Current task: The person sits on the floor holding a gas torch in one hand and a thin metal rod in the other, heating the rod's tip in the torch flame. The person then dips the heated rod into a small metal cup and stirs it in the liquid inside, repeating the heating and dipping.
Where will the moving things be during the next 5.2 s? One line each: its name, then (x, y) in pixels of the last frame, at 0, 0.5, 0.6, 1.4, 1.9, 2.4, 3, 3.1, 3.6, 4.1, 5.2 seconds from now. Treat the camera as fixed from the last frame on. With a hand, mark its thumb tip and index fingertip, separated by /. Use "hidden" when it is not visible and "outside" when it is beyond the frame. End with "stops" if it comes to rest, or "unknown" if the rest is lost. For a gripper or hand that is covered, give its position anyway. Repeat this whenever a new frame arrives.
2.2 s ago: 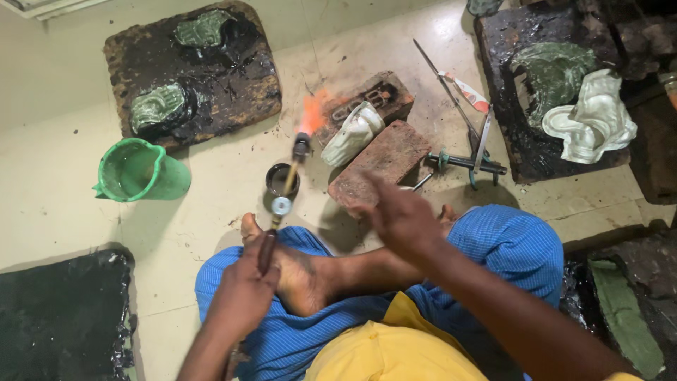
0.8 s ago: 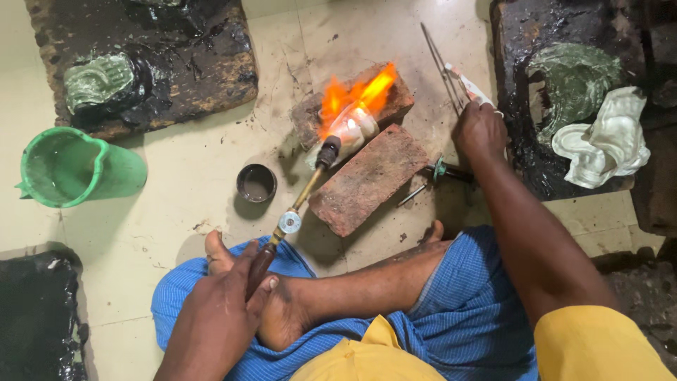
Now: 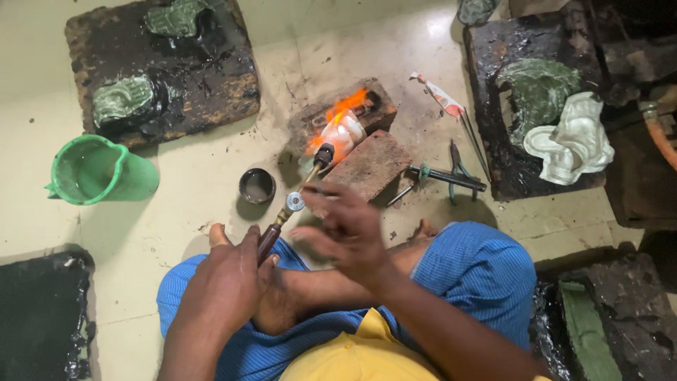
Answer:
brass gas torch with brown handle: (295, 201) (286, 216) (286, 218) (268, 230) (266, 226) (269, 224) (265, 222) (264, 223) (257, 232) (246, 230) (229, 241)
thin metal rod with looped end: (361, 118) (255, 149) (271, 141) (435, 171) (426, 167) (426, 165) (438, 149) (443, 145) (440, 162) (386, 237) (384, 271)
long metal tweezers: (475, 146) (475, 146) (475, 146) (475, 146) (475, 146) (475, 146) (475, 146) (475, 146) (475, 146) (475, 146) (424, 135)
left hand: (272, 259)/(253, 228) (261, 281)/(241, 248) (260, 281)/(240, 247) (240, 293)/(227, 254) (238, 292)/(224, 252) (239, 289)/(225, 250) (238, 286)/(222, 251) (236, 289)/(221, 251) (232, 295)/(222, 256) (233, 287)/(218, 254) (210, 301)/(200, 265)
right hand: (308, 230)/(306, 199) (274, 241)/(286, 205) (300, 230)/(310, 182) (460, 185)/(445, 173) (447, 181)/(433, 168) (446, 177)/(434, 167) (459, 158)/(447, 150) (460, 153)/(451, 147) (463, 169)/(451, 160) (425, 299)/(417, 268) (447, 148)/(444, 135)

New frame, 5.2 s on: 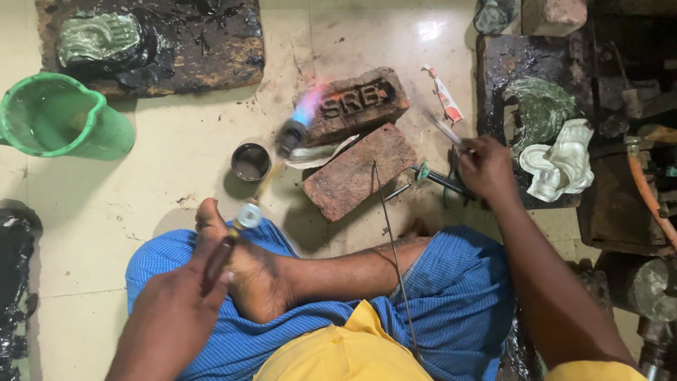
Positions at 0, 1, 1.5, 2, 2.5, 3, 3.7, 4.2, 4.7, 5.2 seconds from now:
brass gas torch with brown handle: (249, 216) (185, 212) (188, 204) (316, 235) (231, 222) (255, 229) (268, 209) (240, 216) (243, 220) (251, 223)
long metal tweezers: (453, 137) (414, 92) (392, 65) (481, 199) (381, 162) (354, 153) (449, 174) (404, 230) (361, 219) (431, 212)
embossed silver metal piece: (322, 155) (334, 142) (343, 134) (348, 136) (353, 137) (337, 137) (338, 131) stops
plain red brick: (361, 171) (361, 171) (361, 171) (361, 171) (361, 171) (361, 171) (361, 171) (361, 171) (345, 174) (348, 175)
left hand: (227, 275)/(215, 238) (179, 277)/(162, 249) (184, 271)/(169, 244) (286, 291)/(270, 249) (230, 287)/(208, 254) (244, 293)/(224, 260) (242, 270)/(231, 235) (217, 278)/(208, 243) (224, 282)/(212, 249) (230, 290)/(219, 252)
right hand: (461, 151)/(460, 139) (380, 102)/(371, 102) (429, 59)/(413, 61) (489, 204)/(487, 191) (394, 182)/(385, 167) (372, 171)/(368, 163) (461, 194)/(459, 180) (423, 234)/(418, 224) (379, 226)/(380, 222) (447, 227)/(444, 217)

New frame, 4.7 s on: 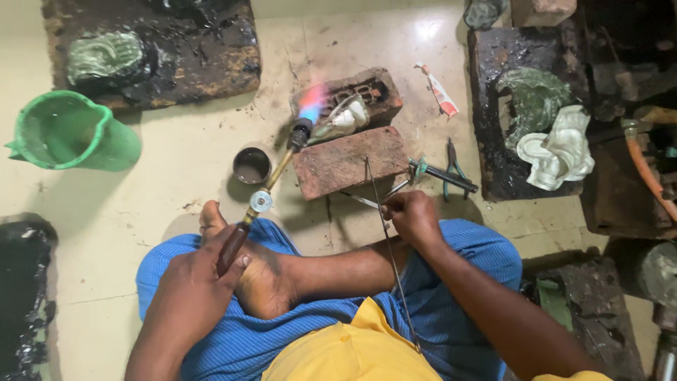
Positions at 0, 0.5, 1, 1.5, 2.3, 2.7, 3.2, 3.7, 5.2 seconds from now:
brass gas torch with brown handle: (260, 201) (267, 204) (306, 202) (295, 226) (251, 231) (265, 235) (282, 235) stops
thin metal rod with looped end: (390, 251) (390, 251) (390, 251) (466, 215) (434, 181) (412, 180) (412, 181) (414, 180) (416, 174)
long metal tweezers: (368, 202) (435, 193) (430, 201) (425, 208) stops
left hand: (246, 256)/(233, 229) (251, 262)/(240, 231) (285, 259)/(265, 224) (277, 285)/(256, 252) (252, 286)/(234, 258) (257, 291)/(242, 269) (272, 286)/(252, 260) (268, 285)/(248, 260) (268, 284)/(257, 256)
right hand: (386, 210)/(387, 206) (452, 208)/(448, 199) (421, 232)/(423, 211) (463, 236)/(460, 208) (441, 191)/(440, 182) (420, 189)/(416, 181) (417, 186)/(412, 183) (421, 185)/(413, 183) (424, 180)/(419, 177)

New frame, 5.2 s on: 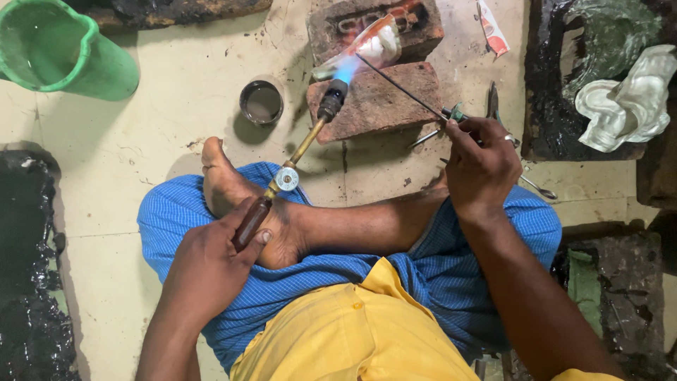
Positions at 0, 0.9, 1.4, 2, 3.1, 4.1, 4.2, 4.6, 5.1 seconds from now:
brass gas torch with brown handle: (287, 179) (285, 176) (281, 176) (281, 179) (301, 159) (291, 149) (296, 150) (304, 148) (304, 150)
thin metal rod with looped end: (446, 121) (444, 119) (444, 118) (441, 117) (491, 85) (483, 95) stops
left hand: (268, 234)/(257, 202) (268, 229)/(253, 201) (263, 230)/(250, 200) (260, 234)/(249, 199) (282, 219)/(272, 185) (288, 214)/(266, 186) (289, 213)/(269, 180) (299, 210)/(274, 182) (299, 211)/(277, 182)
right hand: (454, 129)/(449, 125) (454, 127)/(448, 123) (452, 124)/(445, 122) (450, 125)/(444, 119) (507, 92)/(498, 85) (495, 102)/(483, 92) (498, 97)/(488, 90) (499, 96)/(491, 90) (494, 97)/(487, 89)

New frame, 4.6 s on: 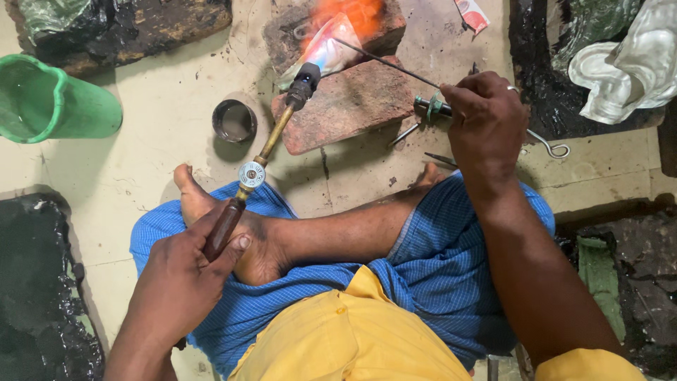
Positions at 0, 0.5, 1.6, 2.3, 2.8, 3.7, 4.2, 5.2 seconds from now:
brass gas torch with brown handle: (252, 175) (252, 177) (214, 177) (245, 189) (253, 191) (247, 188) (249, 187) (221, 185)
left hand: (249, 239)/(229, 211) (248, 240)/(231, 211) (222, 248)/(206, 214) (241, 253)/(222, 220) (248, 255)/(231, 217) (243, 252)/(227, 216) (243, 252)/(225, 216) (227, 249)/(210, 216)
right hand: (454, 92)/(442, 87) (448, 93)/(439, 86) (446, 94)/(434, 89) (442, 99)/(432, 92) (441, 101)/(434, 95) (441, 94)/(433, 90) (445, 102)/(436, 94) (439, 97)/(432, 89)

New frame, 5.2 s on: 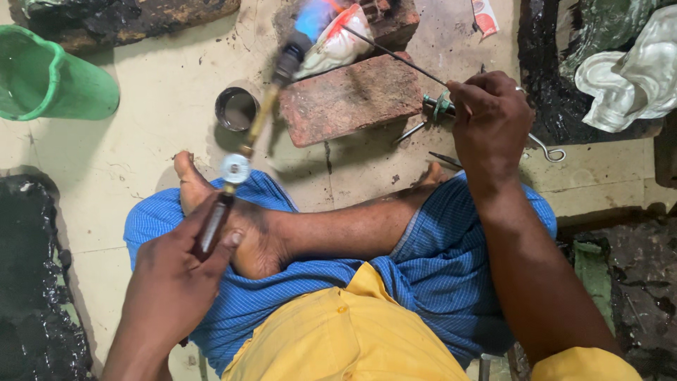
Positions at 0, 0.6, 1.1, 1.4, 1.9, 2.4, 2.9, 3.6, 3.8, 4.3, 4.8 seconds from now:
brass gas torch with brown handle: (235, 168) (261, 184) (263, 183) (263, 183) (262, 185) (259, 182) (257, 183) (238, 184) (204, 176) (257, 184) (258, 184)
left hand: (239, 234)/(221, 200) (252, 246)/(234, 207) (254, 245)/(237, 206) (255, 245)/(237, 206) (252, 247)/(235, 209) (250, 245)/(232, 210) (249, 245)/(233, 210) (238, 248)/(218, 211) (219, 250)/(200, 217) (251, 247)/(230, 212) (253, 246)/(231, 212)

